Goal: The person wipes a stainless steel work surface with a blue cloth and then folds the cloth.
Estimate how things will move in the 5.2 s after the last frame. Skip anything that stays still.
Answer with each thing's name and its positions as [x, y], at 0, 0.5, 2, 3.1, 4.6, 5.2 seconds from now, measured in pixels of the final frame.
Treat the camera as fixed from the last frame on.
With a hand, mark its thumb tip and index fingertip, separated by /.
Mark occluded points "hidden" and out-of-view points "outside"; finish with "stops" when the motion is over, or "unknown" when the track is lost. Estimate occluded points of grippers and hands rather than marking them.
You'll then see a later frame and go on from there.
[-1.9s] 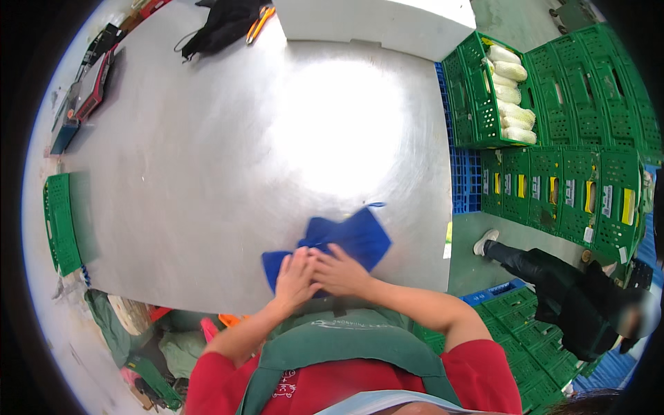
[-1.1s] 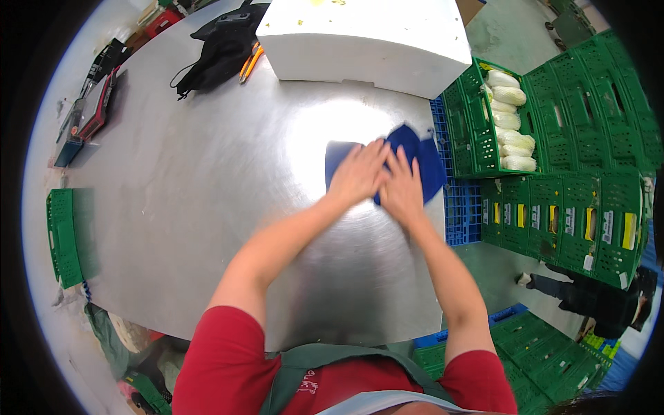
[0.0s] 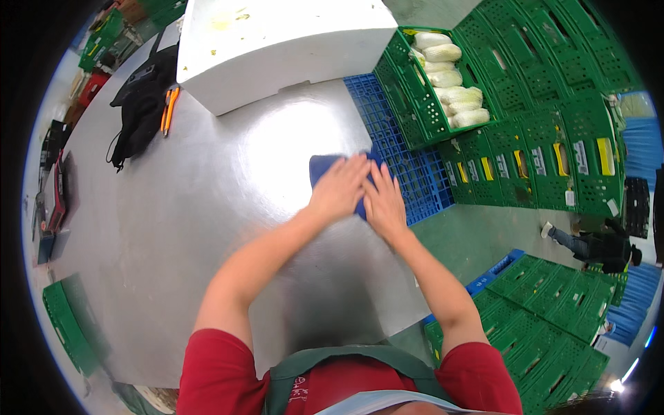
blue cloth: [355, 184] [320, 250] [177, 368] [121, 370] [153, 360] [111, 361]
left hand: [360, 190]/[368, 163] [314, 266]/[305, 243] [188, 376]/[171, 370] [129, 378]/[119, 373] [156, 363]/[143, 350] [114, 368]/[107, 364]
right hand: [367, 195]/[362, 174] [322, 267]/[306, 253] [193, 377]/[177, 374] [130, 380]/[121, 377] [156, 366]/[151, 350] [114, 372]/[109, 367]

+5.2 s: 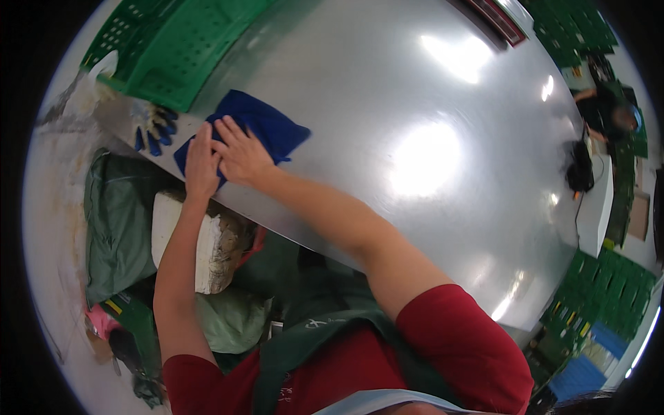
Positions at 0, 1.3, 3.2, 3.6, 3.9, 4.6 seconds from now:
blue cloth: [241, 137] [300, 144] [401, 233] [515, 158] [523, 200] [522, 192]
left hand: [219, 150]/[209, 126] [285, 165]/[264, 139] [388, 238]/[398, 213] [509, 155]/[516, 140] [515, 201]/[525, 186] [514, 193]/[524, 176]
right hand: [220, 157]/[212, 136] [291, 171]/[275, 150] [386, 251]/[393, 223] [508, 161]/[511, 145] [515, 208]/[523, 192] [514, 199]/[521, 181]

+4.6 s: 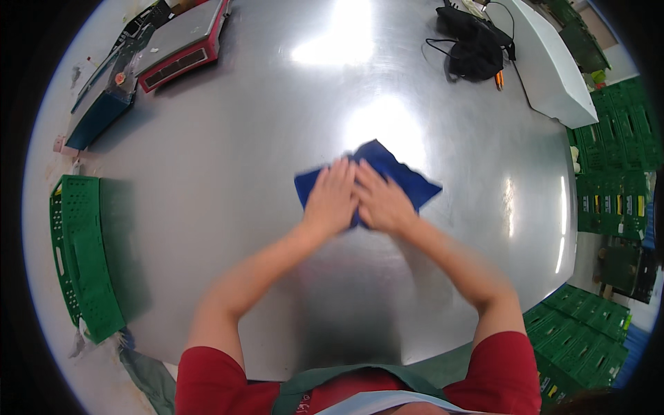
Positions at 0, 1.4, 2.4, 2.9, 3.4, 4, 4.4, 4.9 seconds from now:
blue cloth: [366, 186] [407, 331] [453, 178] [342, 313] [284, 85] [338, 158] [377, 332] [353, 234]
left hand: [356, 198]/[349, 165] [397, 342]/[408, 319] [446, 184]/[446, 158] [335, 330]/[321, 309] [276, 87]/[264, 68] [333, 172]/[324, 143] [366, 351]/[366, 330] [344, 249]/[337, 219]
right hand: [361, 206]/[347, 177] [395, 346]/[395, 326] [449, 192]/[442, 168] [342, 337]/[322, 319] [280, 91]/[265, 77] [342, 179]/[322, 154] [380, 355]/[362, 340] [353, 256]/[335, 232]

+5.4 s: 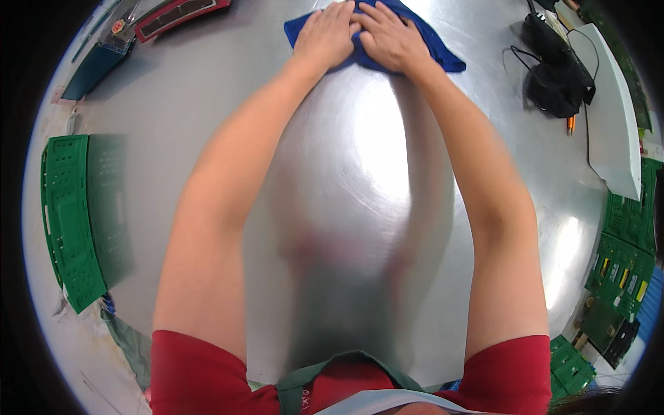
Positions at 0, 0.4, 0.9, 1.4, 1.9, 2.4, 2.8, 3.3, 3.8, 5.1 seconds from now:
blue cloth: [371, 35] [365, 40] [343, 290] [272, 348] [144, 230] [233, 155] [342, 348] [408, 268] [556, 183] [542, 158]
left hand: [345, 28]/[339, 5] [351, 34]/[344, 11] [331, 297]/[326, 272] [272, 358]/[252, 345] [141, 242]/[125, 233] [226, 162]/[208, 133] [329, 353]/[330, 338] [393, 274]/[387, 250] [548, 176]/[556, 158] [536, 154]/[542, 132]
right hand: [351, 34]/[343, 14] [358, 41]/[350, 19] [340, 308]/[325, 285] [281, 367]/[258, 355] [144, 249]/[132, 239] [235, 171]/[215, 147] [335, 362]/[326, 345] [399, 287]/[387, 266] [555, 189]/[558, 170] [541, 163]/[539, 141]

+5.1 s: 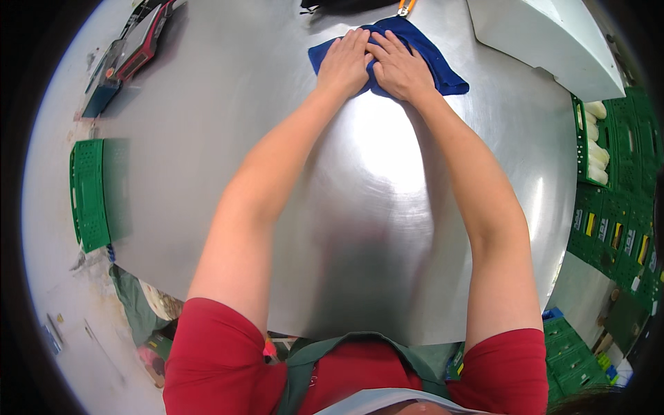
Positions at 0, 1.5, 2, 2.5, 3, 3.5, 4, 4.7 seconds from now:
blue cloth: [386, 59] [263, 116] [334, 125] [472, 306] [500, 260] [487, 295] [526, 101] [530, 270]
left hand: [371, 57]/[367, 32] [247, 127]/[235, 108] [307, 122]/[298, 98] [460, 305]/[478, 289] [490, 256]/[502, 235] [470, 304]/[479, 285] [512, 98]/[511, 74] [530, 275]/[545, 258]
right hand: [378, 63]/[368, 42] [251, 133]/[236, 118] [314, 133]/[301, 113] [462, 315]/[469, 298] [494, 266]/[498, 248] [479, 314]/[478, 297] [523, 107]/[514, 85] [528, 284]/[537, 265]

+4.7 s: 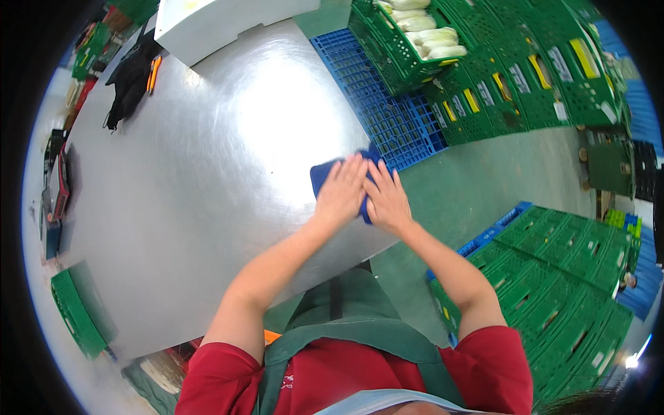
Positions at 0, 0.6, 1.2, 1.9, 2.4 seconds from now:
blue cloth: [355, 185] [227, 261] [330, 162] [394, 270] [477, 186]
left hand: [361, 189]/[362, 163] [227, 272]/[209, 258] [324, 175]/[324, 151] [396, 257]/[400, 247] [479, 173]/[472, 166]
right hand: [369, 199]/[360, 175] [234, 278]/[214, 270] [324, 181]/[314, 164] [399, 252]/[391, 243] [504, 223]/[500, 213]

